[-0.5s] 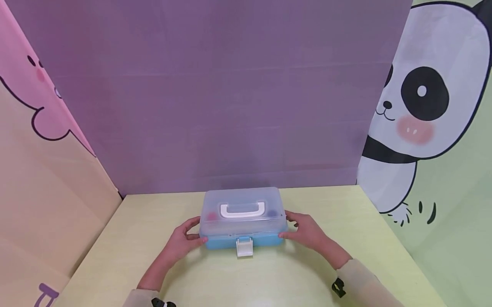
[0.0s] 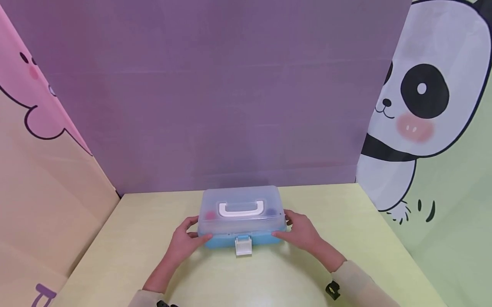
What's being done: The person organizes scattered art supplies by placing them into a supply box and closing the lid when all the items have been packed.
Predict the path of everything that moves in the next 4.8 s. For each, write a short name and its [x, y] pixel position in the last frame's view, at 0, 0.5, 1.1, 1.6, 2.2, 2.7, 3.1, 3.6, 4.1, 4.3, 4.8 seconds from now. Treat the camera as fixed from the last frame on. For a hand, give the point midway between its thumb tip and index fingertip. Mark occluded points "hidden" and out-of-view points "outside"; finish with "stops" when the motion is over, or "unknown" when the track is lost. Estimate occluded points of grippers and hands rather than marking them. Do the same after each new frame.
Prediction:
right hand: [268, 221] [267, 221] [270, 220] [255, 239] [242, 253] [241, 252] [237, 250] [237, 245] [235, 232] [235, 231] [235, 236]

